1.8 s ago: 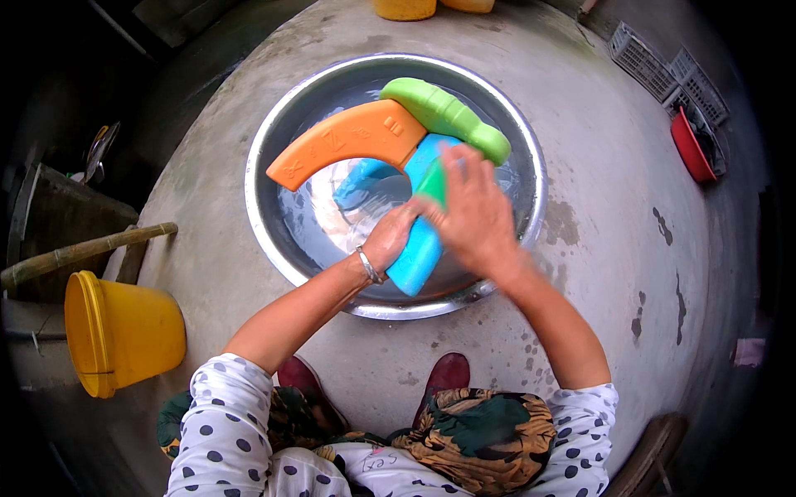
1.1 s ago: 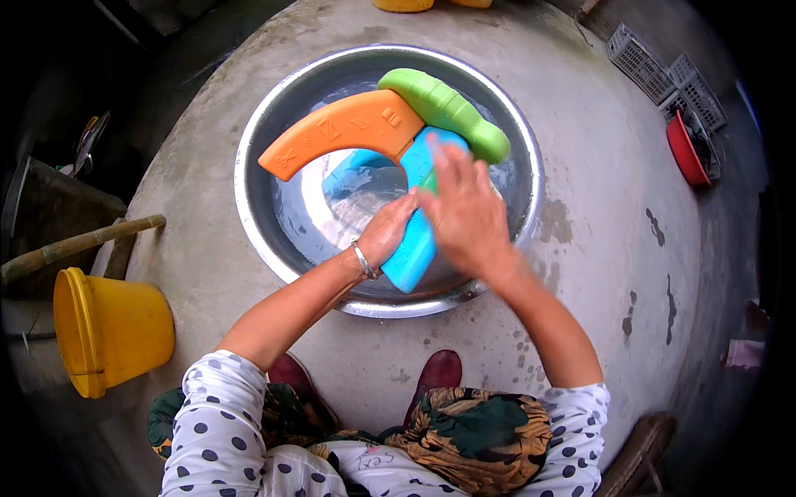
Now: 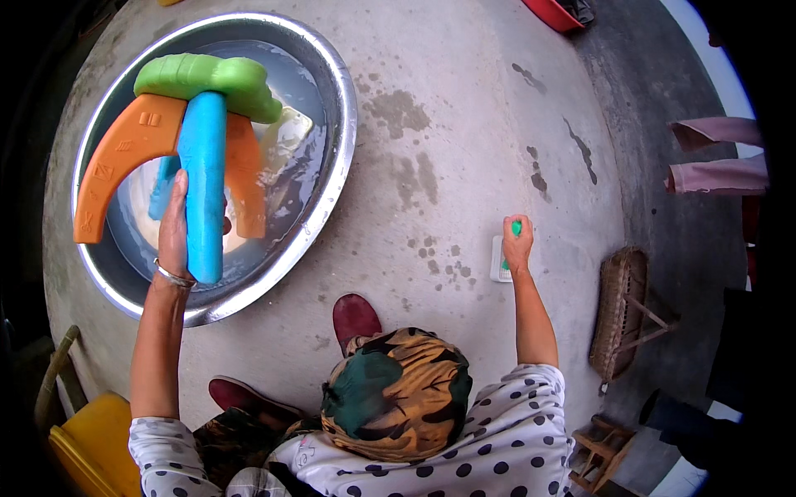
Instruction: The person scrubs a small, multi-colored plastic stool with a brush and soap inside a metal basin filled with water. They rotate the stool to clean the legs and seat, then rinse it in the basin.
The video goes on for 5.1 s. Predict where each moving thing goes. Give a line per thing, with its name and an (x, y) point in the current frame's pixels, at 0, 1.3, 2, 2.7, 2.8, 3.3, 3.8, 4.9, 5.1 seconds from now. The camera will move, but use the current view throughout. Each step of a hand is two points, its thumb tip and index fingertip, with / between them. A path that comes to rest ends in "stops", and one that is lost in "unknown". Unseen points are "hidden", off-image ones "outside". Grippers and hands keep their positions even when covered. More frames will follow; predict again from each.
multi-colored plastic stool: (193, 134) (151, 134) (150, 133) (169, 127) (160, 129) (170, 119) (168, 114) (170, 111) (163, 114)
green soap bar: (514, 239) hidden (481, 260) stops
white scrub brush with red bristles: (286, 137) (278, 132) (226, 117) (182, 133) (184, 208) (179, 133) (172, 112) (182, 109) (181, 215)
left hand: (181, 170)/(215, 190) (164, 173)/(201, 174) (168, 159)/(205, 161) (201, 164)/(229, 157) (193, 169)/(218, 157) (199, 163)/(224, 157) (180, 155)/(213, 156) (204, 158)/(229, 154) (193, 169)/(216, 157)
right hand: (506, 219)/(511, 219) (308, 138)/(295, 103) (247, 153)/(247, 91) (223, 168)/(200, 119) (228, 211)/(193, 167) (223, 170)/(199, 127) (206, 152)/(192, 101) (223, 157)/(196, 106) (230, 223)/(188, 182)

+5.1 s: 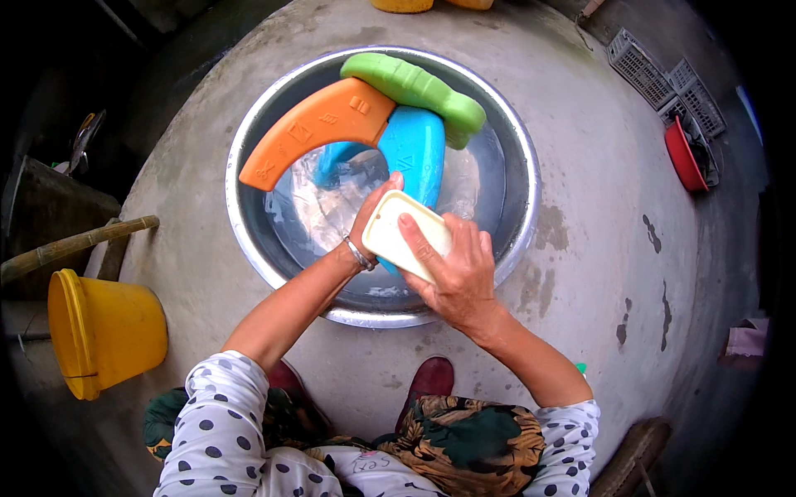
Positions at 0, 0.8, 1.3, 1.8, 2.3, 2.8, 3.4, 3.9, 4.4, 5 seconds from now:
multi-colored plastic stool: (386, 121) (393, 121) (391, 115) (392, 120) (386, 124) (386, 123) (385, 117) (395, 121) (381, 119) (369, 106)
white scrub brush with red bristles: (408, 235) (442, 238) (427, 189) (432, 154) (430, 215) (447, 164) (444, 223) (453, 177) (425, 180) (341, 147)
left hand: (388, 185)/(413, 189) (399, 174)/(419, 183) (399, 175)/(421, 180) (410, 172)/(435, 174) (406, 182)/(436, 187) (412, 179)/(440, 184) (386, 164)/(421, 170) (395, 175)/(423, 189) (363, 174)/(404, 174) (319, 182)/(368, 170)
right hand: (414, 256)/(410, 206) (434, 241)/(449, 207) (421, 225)/(429, 179) (438, 200)/(436, 150) (440, 245)/(432, 198) (452, 206)/(453, 160) (442, 232)/(447, 203) (442, 214)/(451, 182) (417, 215)/(427, 175) (342, 202)/(339, 149)

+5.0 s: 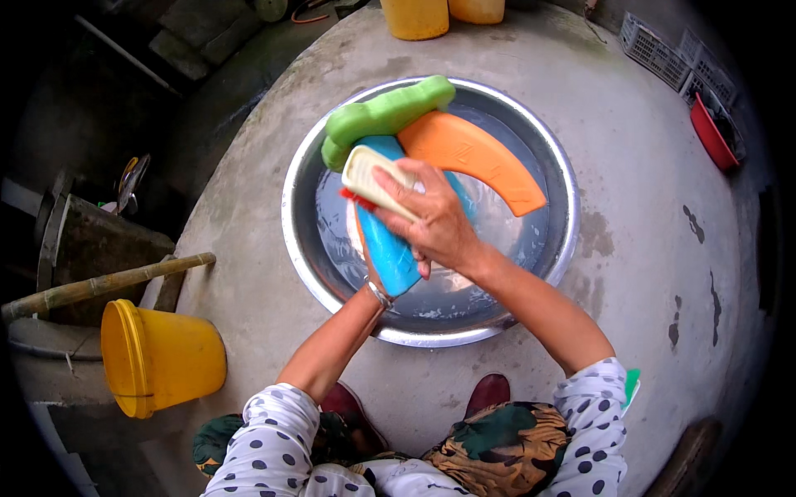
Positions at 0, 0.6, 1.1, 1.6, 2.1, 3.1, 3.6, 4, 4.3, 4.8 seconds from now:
multi-colored plastic stool: (400, 143) (432, 163) (452, 156) (451, 139) (442, 136) (429, 161) (431, 160) (421, 159) stops
white scrub brush with red bristles: (379, 184) (379, 233) (429, 176) (416, 182) (476, 233) (467, 238) (483, 243) (453, 255) (456, 271) (450, 246)
left hand: (364, 217)/(408, 201) (387, 225)/(419, 216) (389, 216)/(428, 219) (372, 191)/(435, 195) (435, 212)/(421, 161) (448, 241)/(445, 214) (451, 225)/(452, 205) (433, 201)/(443, 193) (452, 205)/(448, 190) (458, 202)/(453, 188)
right hand: (386, 233)/(378, 186) (401, 258)/(374, 218) (419, 210)/(425, 173) (414, 214)/(415, 169) (472, 243)/(465, 216) (460, 206)/(451, 203) (475, 247)/(474, 207) (472, 242)/(433, 247) (476, 263)/(446, 255) (472, 250)/(440, 235)

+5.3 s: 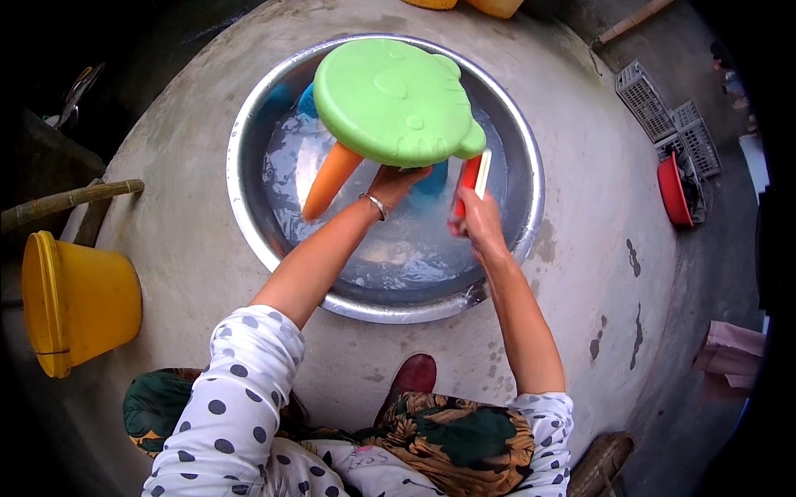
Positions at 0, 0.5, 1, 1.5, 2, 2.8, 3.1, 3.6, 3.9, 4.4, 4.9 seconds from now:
multi-colored plastic stool: (386, 121) (386, 123) (387, 120) (390, 121) (377, 119) (405, 114) (409, 121) (403, 126) (403, 121) (402, 122) (393, 121)
white scrub brush with red bristles: (474, 184) (464, 196) (451, 186) (459, 176) hidden hidden (453, 176) (453, 228) stops
left hand: (430, 170)/(421, 152) (427, 172)/(423, 161) (420, 188)/(420, 161) (418, 190)/(423, 159) (429, 193)/(420, 183) (417, 191)/(401, 161) (425, 193)/(411, 172) (405, 198)/(389, 177) (402, 196)/(389, 175) (407, 200)/(394, 185) (348, 225)/(351, 183)
right hand: (454, 196)/(453, 192) (454, 207)/(457, 183) (432, 206)/(454, 169) (442, 187)/(468, 153) (442, 208)/(451, 170) (420, 187)/(429, 160) (447, 179)/(455, 157) (481, 278)/(481, 273) (492, 189)/(492, 182) (525, 184)/(523, 178) (392, 283)/(405, 284)

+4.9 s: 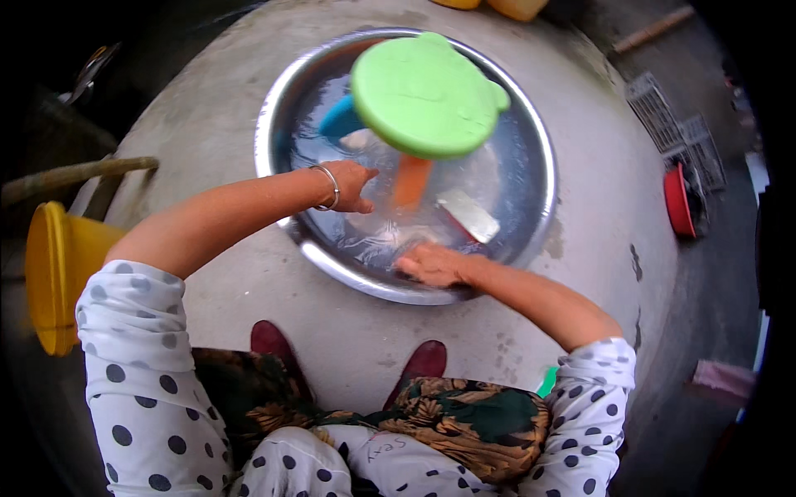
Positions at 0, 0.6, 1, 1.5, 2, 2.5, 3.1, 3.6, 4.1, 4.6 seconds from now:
white scrub brush with red bristles: (468, 216) (468, 216) (468, 216) (468, 216) (468, 216) (468, 216) (468, 216) (468, 216) (483, 192) hidden
left hand: (363, 208)/(366, 169) (250, 116)/(252, 105) (234, 119)/(237, 112) (264, 88)/(251, 89) (295, 128)/(281, 85) (283, 127)/(279, 83) (277, 133)/(274, 86) (277, 123)/(277, 82) (325, 179)/(318, 162) (438, 220)/(426, 180)
right hand: (403, 267)/(415, 269) (304, 250)/(279, 226) (317, 110)/(326, 97) (269, 115)/(259, 95) (383, 55)/(352, 35) (480, 148)/(469, 129) (454, 78)/(436, 59) (526, 159)/(515, 146) (468, 223)/(482, 213) (429, 197)/(434, 183)

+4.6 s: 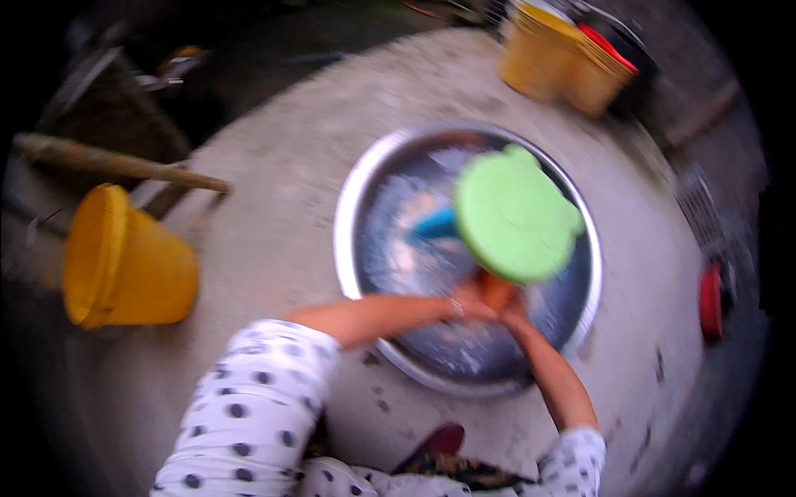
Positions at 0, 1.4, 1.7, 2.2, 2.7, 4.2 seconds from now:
multi-colored plastic stool: (504, 226) (500, 218) (511, 225) (512, 224) (497, 225) (530, 244)
white scrub brush with red bristles: hidden hidden (482, 286) (504, 312) (522, 336) hidden
left hand: (493, 322)/(490, 280) (466, 295)/(468, 261) (476, 276)/(472, 250) (472, 283)/(465, 254) (426, 244)/(415, 227) (497, 303)/(481, 247)
right hand: (488, 296)/(494, 283) (456, 295)/(467, 270) (490, 272)/(491, 254) (461, 298)/(466, 269) (508, 328)/(508, 331) (467, 302)/(471, 281)

